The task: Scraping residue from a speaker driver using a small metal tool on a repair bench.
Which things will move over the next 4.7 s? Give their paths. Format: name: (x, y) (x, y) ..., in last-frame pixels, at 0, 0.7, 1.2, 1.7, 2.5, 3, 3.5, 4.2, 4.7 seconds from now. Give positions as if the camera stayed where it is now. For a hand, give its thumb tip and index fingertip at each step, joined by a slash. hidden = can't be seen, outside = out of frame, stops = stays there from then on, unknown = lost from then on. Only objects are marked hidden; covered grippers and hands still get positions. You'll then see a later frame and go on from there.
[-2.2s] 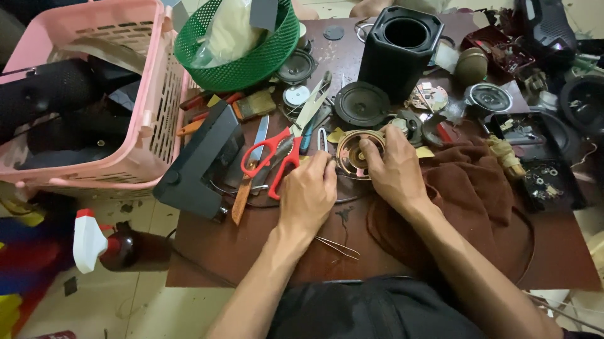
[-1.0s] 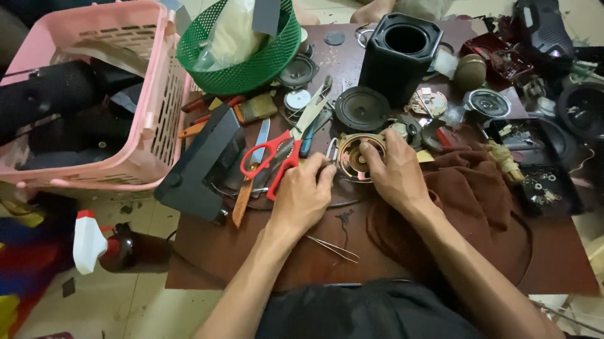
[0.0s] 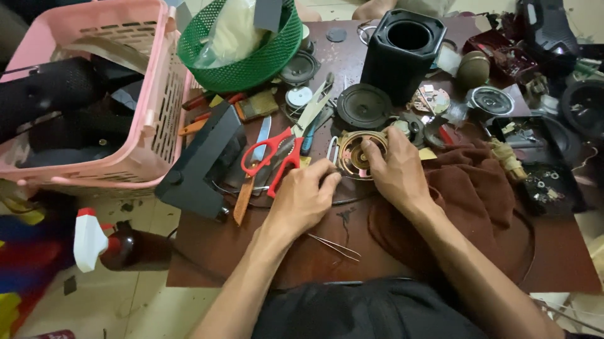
left hand: (336, 177)/(338, 178) (336, 176)/(339, 176) (336, 174)/(336, 174) (334, 170)/(336, 170) (335, 161)/(336, 164) (339, 175)/(339, 176) (336, 172)/(335, 172) stops
right hand: (367, 146)/(380, 147) (365, 146)/(376, 148) (367, 146)/(377, 148) (366, 147)/(376, 149) (362, 146)/(366, 130) (368, 146)/(376, 133) (367, 147)/(374, 134) (367, 146)/(376, 135) (372, 144)/(381, 136)

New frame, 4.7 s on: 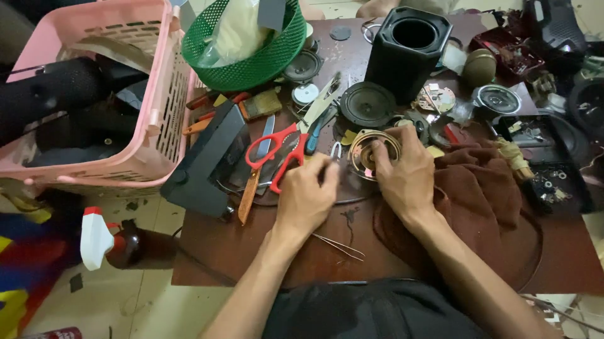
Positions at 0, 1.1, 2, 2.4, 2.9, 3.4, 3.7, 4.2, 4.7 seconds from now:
left hand: (339, 171)/(339, 172) (335, 167)/(334, 163) (336, 166)/(335, 160) (339, 158)/(339, 159) (342, 166)/(341, 167) stops
right hand: (376, 144)/(385, 136) (354, 166)/(354, 162) (389, 149)/(394, 140) (352, 173)/(383, 128) (351, 176)/(378, 126) stops

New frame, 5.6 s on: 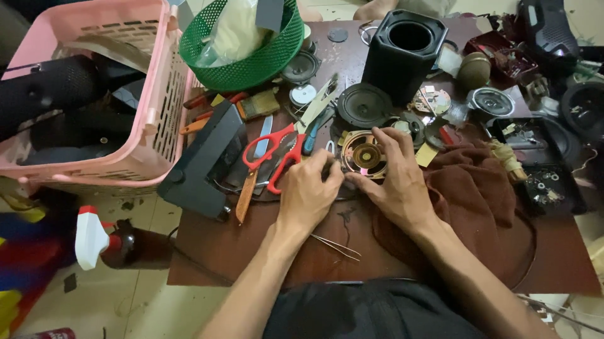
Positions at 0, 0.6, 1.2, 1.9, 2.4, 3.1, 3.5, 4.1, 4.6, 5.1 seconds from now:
small metal scraping tool: (337, 160) (337, 163) (338, 163) (337, 164) (336, 163) (325, 153) (328, 160) (321, 154) (325, 153) (332, 158)
left hand: (338, 166)/(336, 166) (337, 168)/(335, 170) (340, 168)/(337, 167) (335, 169)/(333, 169) (337, 168)/(335, 171) (327, 160)/(332, 159) (331, 164)/(328, 166) (326, 161)/(329, 163) stops

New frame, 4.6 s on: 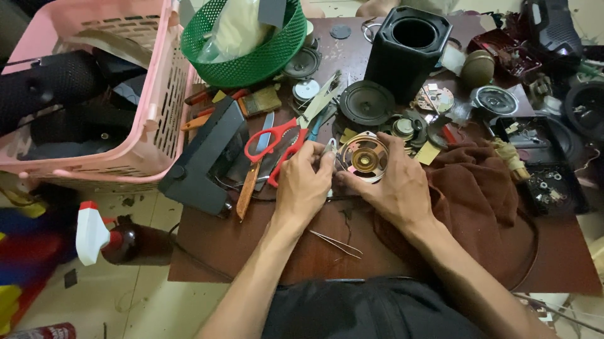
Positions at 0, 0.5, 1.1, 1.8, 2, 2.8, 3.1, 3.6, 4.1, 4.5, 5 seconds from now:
small metal scraping tool: (327, 151) (334, 156) (334, 157) (336, 162) (337, 161) (336, 161) (336, 160) (337, 161) (336, 162) (329, 160) (328, 160)
left hand: (328, 155)/(328, 157) (331, 155)/(331, 156) (331, 159)/(333, 158) (333, 161)/(332, 160) (331, 163)/(332, 163) (332, 164)/(329, 164) (330, 161)/(330, 161) (334, 164)/(332, 165) (330, 163)/(327, 167) (329, 167)/(333, 172) (330, 168)/(335, 172)
right hand: (343, 173)/(379, 135) (347, 176)/(373, 127) (348, 176)/(367, 124) (348, 176)/(368, 126) (348, 175)/(368, 125) (347, 172)/(371, 128) (347, 173)/(373, 131) (344, 172)/(374, 130) (344, 174)/(373, 129) (344, 174)/(373, 129) (344, 176)/(376, 134)

